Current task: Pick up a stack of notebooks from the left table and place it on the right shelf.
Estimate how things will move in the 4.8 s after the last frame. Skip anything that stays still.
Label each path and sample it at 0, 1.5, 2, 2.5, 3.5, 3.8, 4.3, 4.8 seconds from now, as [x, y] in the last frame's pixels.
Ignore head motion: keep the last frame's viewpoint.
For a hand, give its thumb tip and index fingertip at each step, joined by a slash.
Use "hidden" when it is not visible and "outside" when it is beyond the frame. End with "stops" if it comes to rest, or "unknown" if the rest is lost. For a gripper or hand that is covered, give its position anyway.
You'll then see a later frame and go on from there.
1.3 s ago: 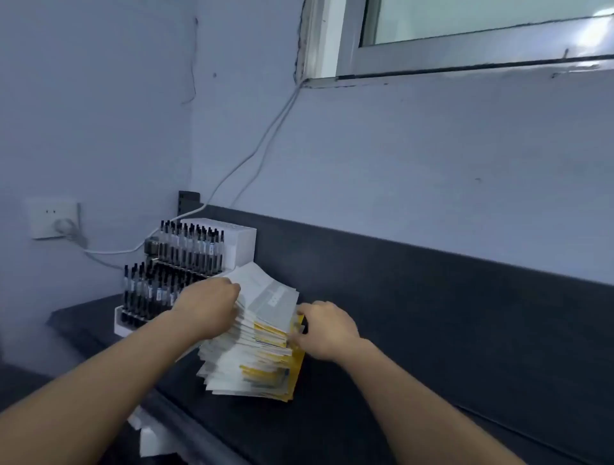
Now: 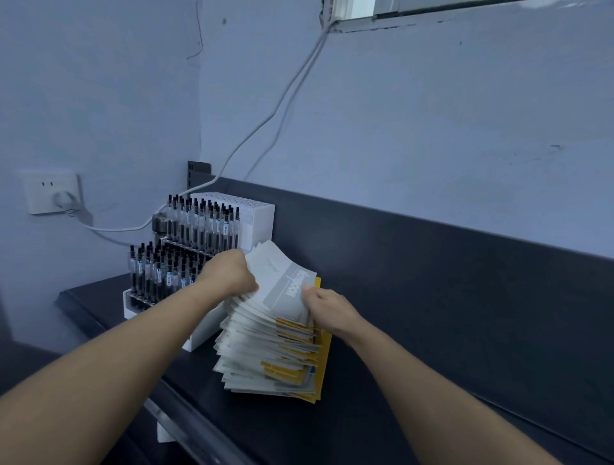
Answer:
stack of gray notebooks: [276, 283] [313, 259] [433, 328] outside hidden hidden hidden hidden
left hand: [251, 284]/[244, 275] [270, 268]/[271, 255] [369, 317]/[389, 346] outside unknown
right hand: [303, 280]/[300, 301] [334, 279]/[346, 275] [487, 358]/[483, 327] outside unknown

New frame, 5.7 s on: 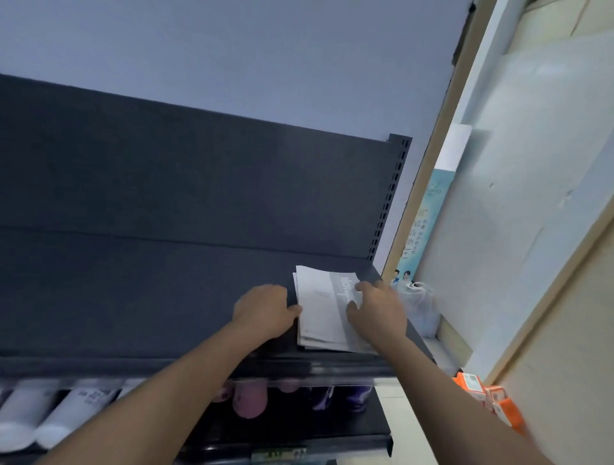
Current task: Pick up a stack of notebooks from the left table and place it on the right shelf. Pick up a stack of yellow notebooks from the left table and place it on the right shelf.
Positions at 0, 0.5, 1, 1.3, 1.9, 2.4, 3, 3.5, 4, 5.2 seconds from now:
stack of gray notebooks: [331, 309] [318, 297] stops
left hand: [300, 303]/[283, 306] [124, 291]/[110, 264] outside outside unknown
right hand: [354, 301]/[357, 289] [205, 285]/[206, 259] outside outside outside outside outside outside outside outside

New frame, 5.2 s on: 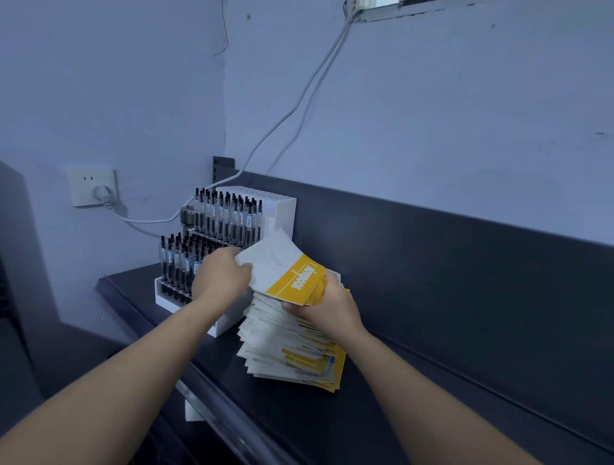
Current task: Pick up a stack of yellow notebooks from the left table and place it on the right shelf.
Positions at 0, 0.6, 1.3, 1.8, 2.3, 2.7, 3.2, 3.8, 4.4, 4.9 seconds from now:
stack of yellow notebooks: [282, 268] [267, 267] [336, 283] [511, 372] outside hidden hidden hidden hidden hidden
left hand: [245, 260]/[244, 261] [225, 258]/[227, 249] [288, 284]/[295, 278] [423, 374]/[446, 379] outside outside unknown
right hand: [282, 300]/[312, 274] [286, 302]/[302, 292] [352, 307]/[356, 305] [570, 405]/[550, 400] outside unknown

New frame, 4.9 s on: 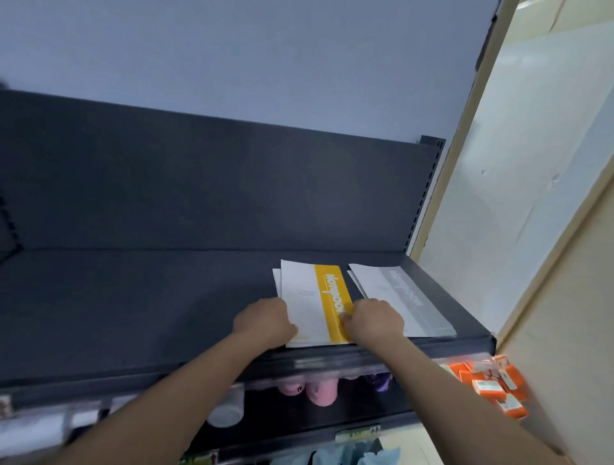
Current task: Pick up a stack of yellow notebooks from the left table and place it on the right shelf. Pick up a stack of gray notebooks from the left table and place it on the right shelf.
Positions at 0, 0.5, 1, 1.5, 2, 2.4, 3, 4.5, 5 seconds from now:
left hand: [291, 324]/[281, 322] [229, 298]/[217, 293] outside outside unknown
right hand: [343, 307]/[357, 309] [299, 294]/[307, 279] [99, 325]/[107, 289] outside outside outside outside outside outside

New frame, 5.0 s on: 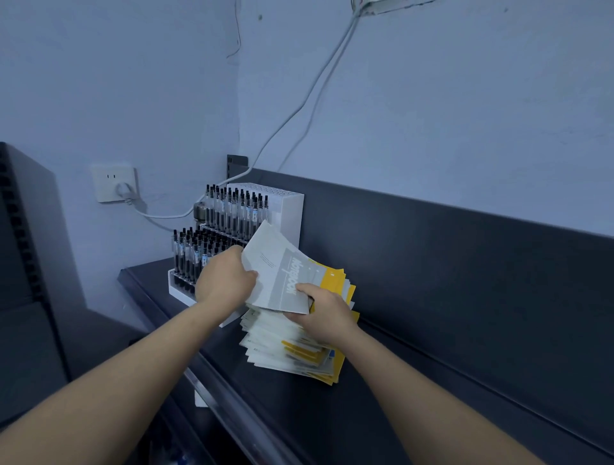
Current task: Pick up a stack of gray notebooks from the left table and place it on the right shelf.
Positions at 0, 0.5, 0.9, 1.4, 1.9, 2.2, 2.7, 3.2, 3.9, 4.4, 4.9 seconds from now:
stack of gray notebooks: [279, 270] [273, 267] [307, 280] [392, 351] outside hidden hidden hidden hidden hidden hidden
left hand: [250, 268]/[246, 256] [246, 269]/[238, 260] [272, 287]/[257, 276] [323, 346]/[338, 325] outside unknown
right hand: [284, 307]/[294, 286] [277, 309]/[299, 287] [320, 302]/[322, 294] [448, 374]/[431, 345] outside unknown

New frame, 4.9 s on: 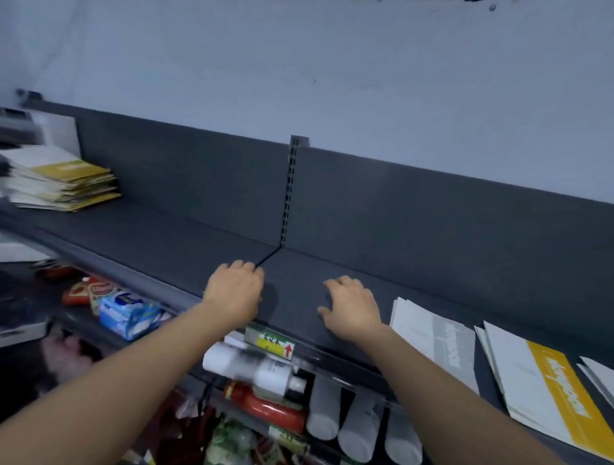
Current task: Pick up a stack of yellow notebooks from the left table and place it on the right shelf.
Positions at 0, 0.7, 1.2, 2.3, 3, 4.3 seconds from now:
stack of yellow notebooks: [53, 163] [53, 163] [53, 163] [58, 166] [69, 171] [59, 176]
left hand: [264, 290]/[260, 270] [63, 255]/[68, 242] outside [8, 157]/[1, 150] [14, 152]/[10, 153] outside/[4, 171]
right hand: [318, 303]/[325, 279] [142, 263]/[151, 243] [63, 232]/[77, 217] [43, 185]/[59, 181] [47, 176]/[55, 167] [48, 180]/[60, 174]

